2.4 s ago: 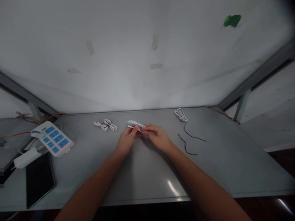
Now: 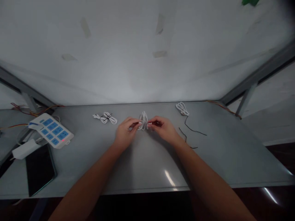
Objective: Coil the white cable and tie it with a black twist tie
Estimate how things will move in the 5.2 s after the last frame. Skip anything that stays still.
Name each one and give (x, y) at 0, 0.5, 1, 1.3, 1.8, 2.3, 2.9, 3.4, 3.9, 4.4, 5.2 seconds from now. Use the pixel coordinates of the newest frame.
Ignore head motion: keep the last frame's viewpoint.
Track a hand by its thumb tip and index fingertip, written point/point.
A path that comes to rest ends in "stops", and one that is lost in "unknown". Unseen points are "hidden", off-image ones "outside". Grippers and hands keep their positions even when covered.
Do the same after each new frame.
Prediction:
white cable: (143, 121) (143, 117) (143, 116) (142, 121) (145, 130) (146, 128) (145, 130) (145, 124) (149, 126) (150, 129) (150, 129)
black twist tie: (186, 138) (186, 138) (186, 138) (186, 138) (186, 138) (186, 138) (186, 138) (187, 138) (161, 132) (151, 129) (146, 126)
left hand: (141, 124)/(143, 123) (141, 124)/(143, 123) (141, 124)/(143, 123) (134, 118)/(134, 118) (137, 124)/(138, 125) (144, 124)/(146, 123) (144, 122)/(143, 127) (140, 122)/(144, 122) (146, 125)/(148, 127) (147, 125)/(145, 128) (148, 125)/(149, 127)
right hand: (147, 125)/(148, 125) (149, 125)/(149, 123) (149, 125)/(149, 123) (153, 119)/(154, 118) (149, 127)/(150, 122) (148, 120)/(149, 123) (145, 121)/(145, 127) (174, 121)/(178, 122) (155, 126)/(157, 127) (149, 125)/(149, 123) (148, 124)/(145, 124)

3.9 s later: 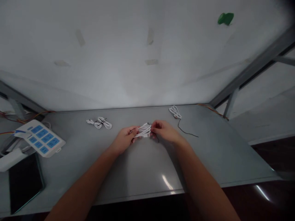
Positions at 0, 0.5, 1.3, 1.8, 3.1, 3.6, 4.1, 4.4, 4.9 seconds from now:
white cable: (144, 130) (145, 133) (145, 133) (135, 125) (140, 132) (141, 127) (138, 133) stops
black twist tie: (155, 135) (144, 133) (140, 130) (129, 124) hidden hidden (138, 131) stops
left hand: (140, 129)/(143, 131) (141, 129)/(140, 132) (142, 129)/(144, 131) (133, 123)/(133, 125) (139, 132)/(143, 132) (140, 132)/(145, 131) (140, 134)/(140, 133) (141, 133)/(140, 132) (139, 133)/(139, 131)
right hand: (150, 130)/(152, 131) (144, 129)/(144, 127) (142, 128)/(140, 128) (134, 137)/(134, 132) (142, 128)/(140, 131) (142, 127)/(144, 128) (142, 130)/(140, 129) (142, 130)/(140, 132) (141, 131)/(138, 131)

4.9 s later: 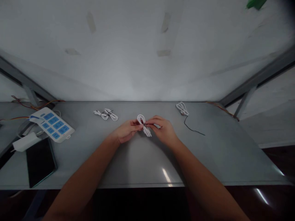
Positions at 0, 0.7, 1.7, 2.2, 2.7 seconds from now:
white cable: (144, 125) (144, 124) (148, 119) (146, 123) (149, 120)
black twist tie: (145, 125) (149, 122) (150, 119) (148, 121) (150, 119)
left hand: (145, 127)/(144, 125) (145, 127)/(146, 125) (139, 126)/(146, 130) (146, 125)/(149, 120) (145, 128)/(153, 124)
right hand: (147, 124)/(144, 125) (146, 126)/(149, 129) (149, 120)/(151, 122) (147, 123)/(148, 125) (149, 119)/(149, 122)

